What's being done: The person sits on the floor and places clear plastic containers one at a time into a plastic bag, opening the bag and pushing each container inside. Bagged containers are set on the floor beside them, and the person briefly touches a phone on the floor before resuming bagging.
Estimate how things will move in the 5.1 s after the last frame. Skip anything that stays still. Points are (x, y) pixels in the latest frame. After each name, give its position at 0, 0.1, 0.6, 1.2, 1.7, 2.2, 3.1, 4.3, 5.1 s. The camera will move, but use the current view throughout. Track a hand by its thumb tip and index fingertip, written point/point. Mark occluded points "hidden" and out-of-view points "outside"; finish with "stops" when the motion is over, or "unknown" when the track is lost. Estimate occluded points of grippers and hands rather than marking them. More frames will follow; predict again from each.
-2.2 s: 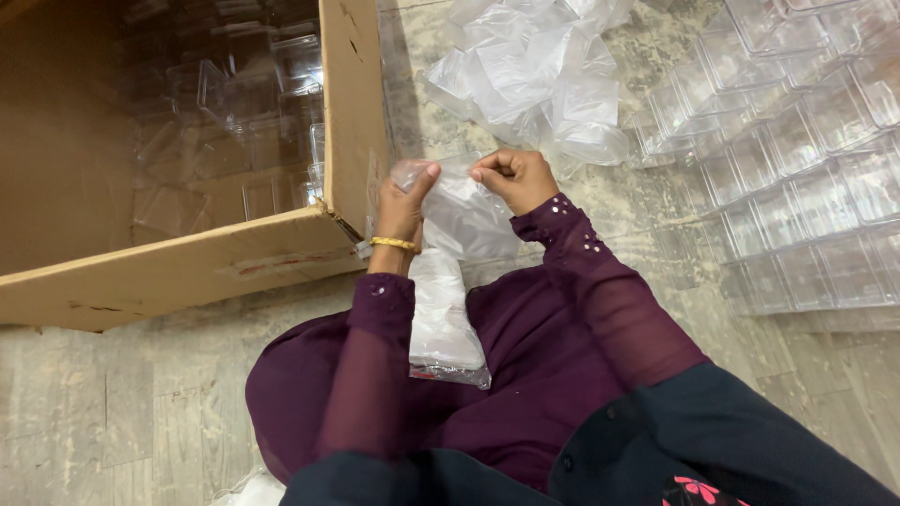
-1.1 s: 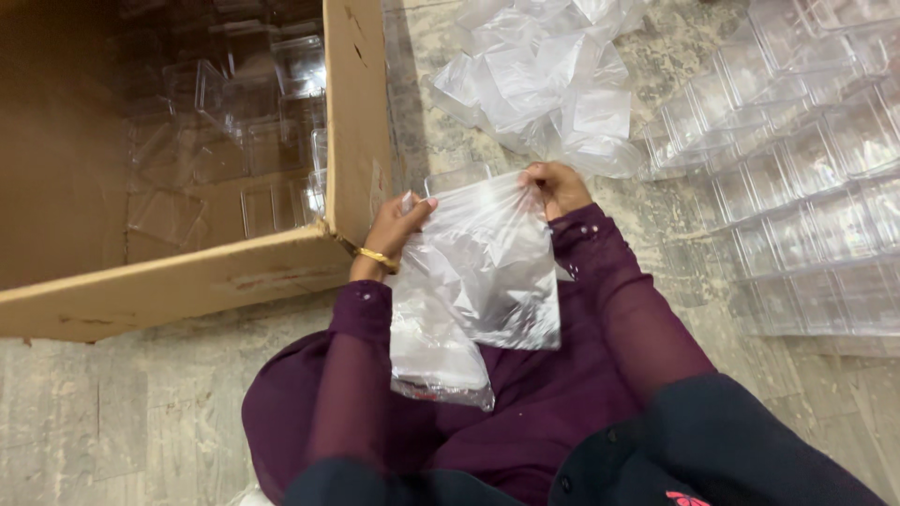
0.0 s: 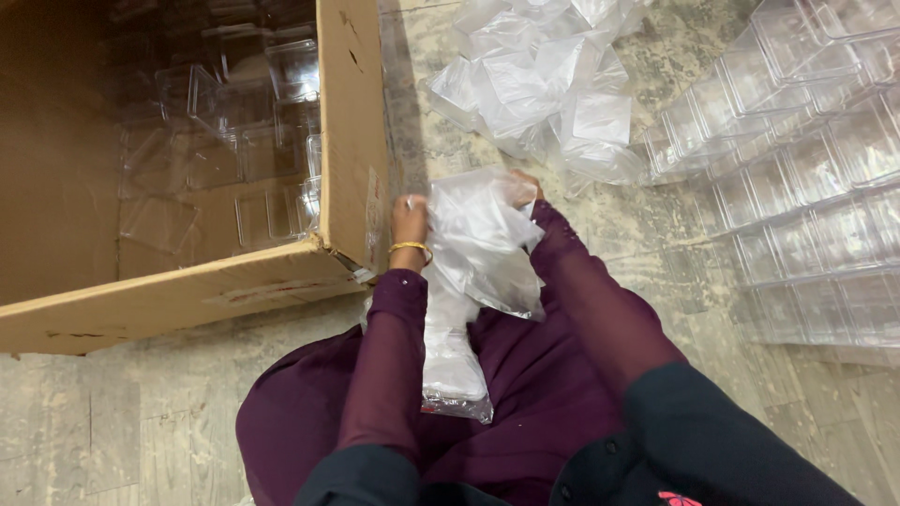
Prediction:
thin plastic bag: (485, 242) (486, 241) (488, 242) (529, 75) hidden hidden hidden hidden hidden
clear plastic container: (468, 211) (469, 215) (485, 239) (529, 79) hidden hidden hidden hidden hidden
thin plastic bag: hidden hidden hidden (454, 237) (460, 235) (475, 261) (478, 256) (475, 261) (487, 257)
clear plastic container: hidden hidden hidden (454, 213) hidden hidden hidden (464, 236) (495, 264)
left hand: (425, 194)/(428, 192) (425, 201)/(421, 199) (457, 153)/(447, 158) (410, 172)/(435, 182) (436, 188)/(440, 188) (432, 185)/(444, 188) (437, 212)/(422, 226) (425, 205)/(432, 207) (472, 184)/(458, 181)
right hand: (485, 174)/(479, 171) (486, 189)/(481, 189) (482, 191)/(477, 219) (559, 71)/(548, 68) (456, 198)/(456, 193) (463, 189)/(450, 185) (508, 183)/(501, 187) (485, 193)/(478, 193) (489, 212)/(484, 227)

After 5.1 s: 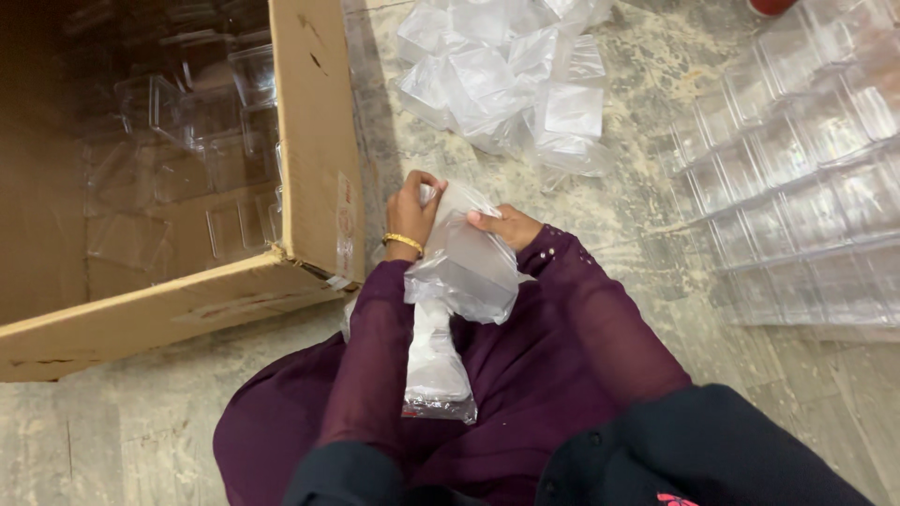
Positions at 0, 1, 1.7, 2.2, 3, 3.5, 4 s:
thin plastic bag: hidden (459, 302) (459, 295) (443, 282) (454, 287) (452, 286) (454, 246)
clear plastic container: hidden (436, 238) (436, 238) (454, 251) (459, 237) (459, 237) hidden
bagged clear container: (568, 119) (593, 51) (611, 29) (611, 29) hidden hidden hidden
left hand: (447, 183)/(433, 180) (438, 274)/(438, 274) (441, 259)/(441, 259) (433, 227)/(429, 232) (440, 234)/(445, 225) (405, 245)/(415, 256) (434, 218)/(420, 224)
right hand: (466, 210)/(463, 225) (561, 70)/(578, 82) (465, 166)/(484, 125) (468, 255)/(470, 219) (462, 249)/(457, 247) (511, 236)/(500, 248) (494, 207)/(488, 203)

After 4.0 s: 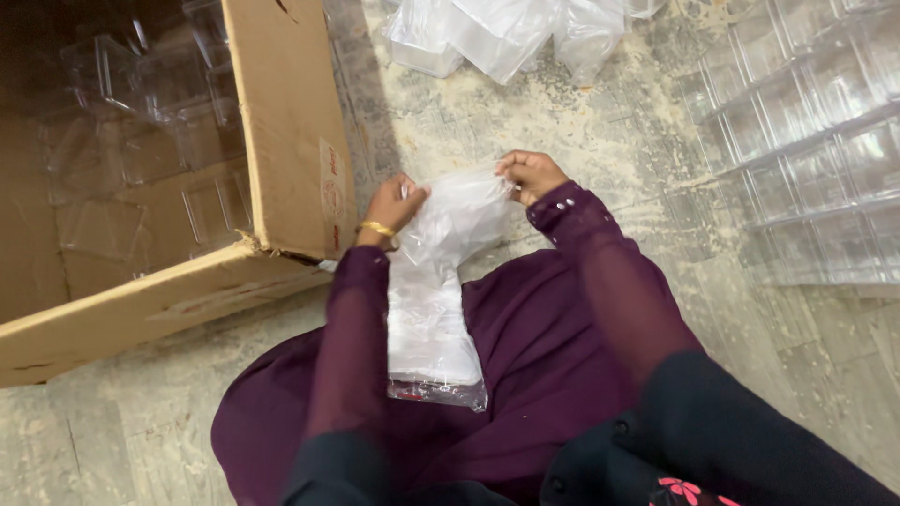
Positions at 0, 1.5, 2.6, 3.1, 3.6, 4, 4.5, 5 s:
thin plastic bag: (457, 214) (480, 204) outside hidden hidden hidden hidden hidden
clear plastic container: hidden (473, 197) outside hidden hidden hidden hidden hidden
thin plastic bag: hidden hidden (446, 229) (622, 133) (899, 265) outside (553, 213) (453, 275)
clear plastic container: hidden hidden hidden hidden outside outside (577, 79) (453, 113)
clear plastic container: hidden hidden hidden hidden hidden hidden (554, 130) (458, 164)
stack of clear plastic containers: hidden hidden hidden hidden outside (832, 287) (562, 172) (467, 208)
left hand: (434, 184)/(419, 191) (437, 157)/(437, 158) (420, 166)/(422, 165) (762, 182)/(787, 169) (897, 220)/outside (893, 234)/outside (543, 123)/(566, 111) (419, 166)/(442, 149)
right hand: (499, 169)/(493, 164) (491, 145)/(479, 149) (587, 66)/(572, 57) (710, 283)/(735, 274) (729, 249)/(814, 240) (674, 281)/(707, 269) (518, 214)/(530, 165) (484, 209)/(483, 146)

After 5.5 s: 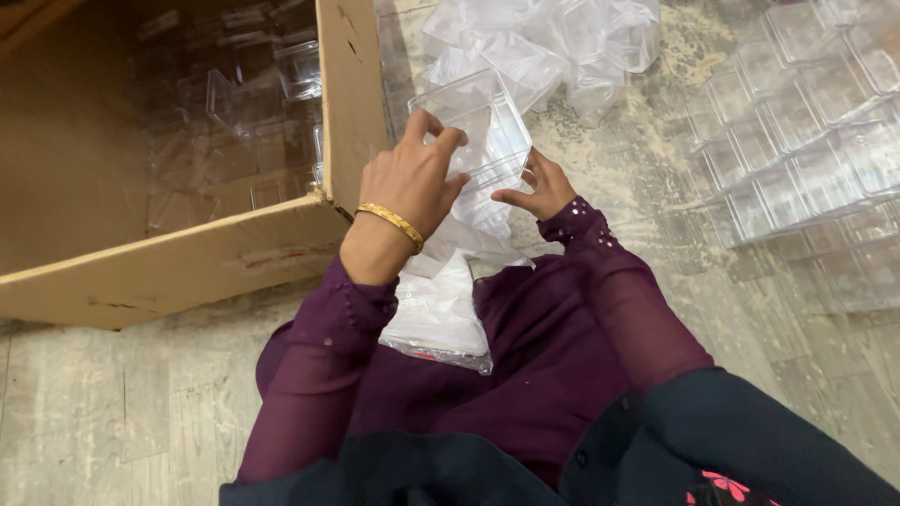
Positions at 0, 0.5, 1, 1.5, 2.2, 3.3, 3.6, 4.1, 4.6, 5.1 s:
thin plastic bag: (471, 242) (468, 231) (459, 215) (473, 231) (495, 211) (467, 154) (478, 153) (497, 136) (503, 158) (486, 136)
clear plastic container: (472, 129) (465, 121) (465, 121) (465, 121) (465, 121) (470, 111) (471, 109) (479, 112) (482, 131) (476, 112)
clear plastic container: (478, 176) (478, 156) stops
left hand: (463, 178)/(457, 141) (351, 126)/(388, 130) (411, 171)/(416, 152) (386, 147)/(419, 161) (411, 139)/(426, 171) (378, 90)/(387, 87) (407, 82)/(418, 62) (407, 82)/(422, 100) (411, 123)/(406, 121) (390, 83)/(400, 96)
right hand: (496, 198)/(508, 143) (535, 119)/(526, 82) (462, 162)/(462, 162) (513, 138)/(518, 175) (556, 91)/(549, 150) (503, 88)/(474, 79) (530, 64)/(495, 53) (517, 61)/(507, 65) (533, 113)/(522, 100) (541, 68)/(539, 62)

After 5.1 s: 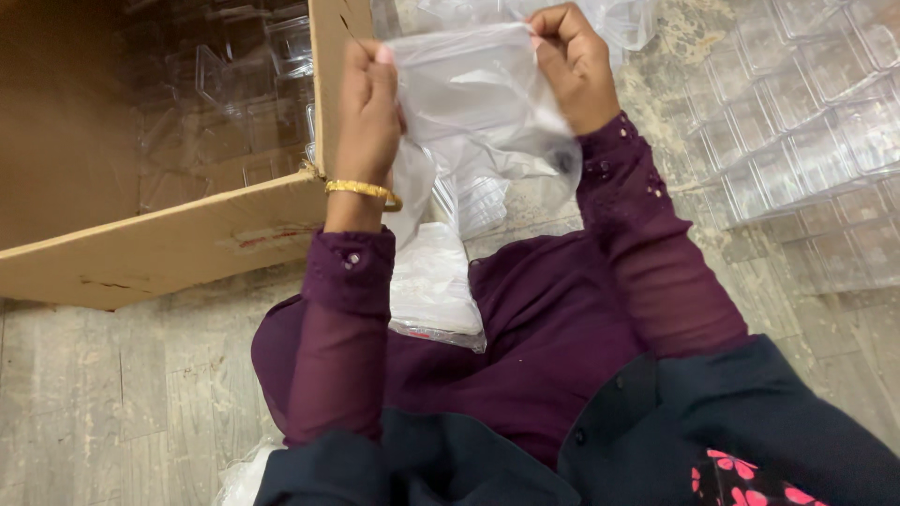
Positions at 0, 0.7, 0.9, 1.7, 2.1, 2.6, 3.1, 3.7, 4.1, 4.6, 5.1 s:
thin plastic bag: (481, 112) (488, 182) (506, 171) (584, 107) hidden hidden hidden hidden hidden hidden hidden
clear plastic container: (471, 87) (486, 143) (503, 149) (578, 113) hidden hidden hidden hidden hidden hidden hidden
thin plastic bag: hidden (335, 208) (331, 207) (349, 205) (369, 210) (422, 216) (439, 192) (437, 198) (441, 199) (463, 212) (477, 234)
left hand: (382, 56)/(393, 70) (387, 81)/(398, 90) (386, 61)/(396, 71) (435, 112)/(437, 108) (398, 87)/(406, 76) (262, 386)/(236, 387) outside outside outside (269, 229)/(270, 239) (440, 160)/(449, 147)
right hand: (537, 42)/(535, 36) (554, 72)/(549, 77) (572, 73)/(558, 75) (618, 69)/(628, 83) (539, 65)/(516, 5) (422, 209)/(420, 217) (423, 177)/(420, 180) (429, 184)/(421, 183) (433, 185)/(425, 185) (457, 197)/(448, 197) (476, 204)/(466, 213)

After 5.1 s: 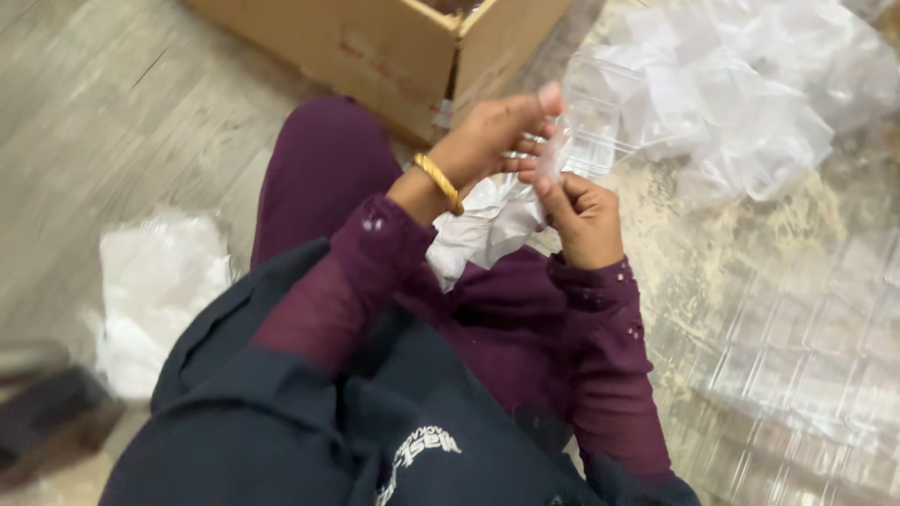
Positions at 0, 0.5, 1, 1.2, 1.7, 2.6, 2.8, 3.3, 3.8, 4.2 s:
thin plastic bag: (520, 204) (528, 199) (532, 197) (540, 189) (559, 176) (567, 202) (573, 207) (602, 199) (593, 203) (556, 203)
clear plastic container: (598, 105) (598, 105) (598, 105) (598, 105) (598, 105) (606, 126) (605, 138) (588, 163) (625, 140) (551, 215)
left hand: (551, 115)/(562, 120) (566, 127)/(540, 132) (543, 118)/(552, 129) (540, 131)/(544, 157) (538, 107)/(506, 114) (568, 89)/(581, 85) (574, 91)/(579, 102) (555, 112)/(549, 116) (593, 64)/(588, 80) (595, 56)/(588, 70)
right hand: (541, 180)/(525, 183) (552, 186)/(564, 164) (568, 171)/(567, 161) (601, 163)/(593, 158) (715, 163)/(674, 174) (655, 142)/(668, 112) (663, 144)/(655, 137) (632, 161)/(624, 159) (680, 142)/(681, 137) (647, 149)/(637, 136)

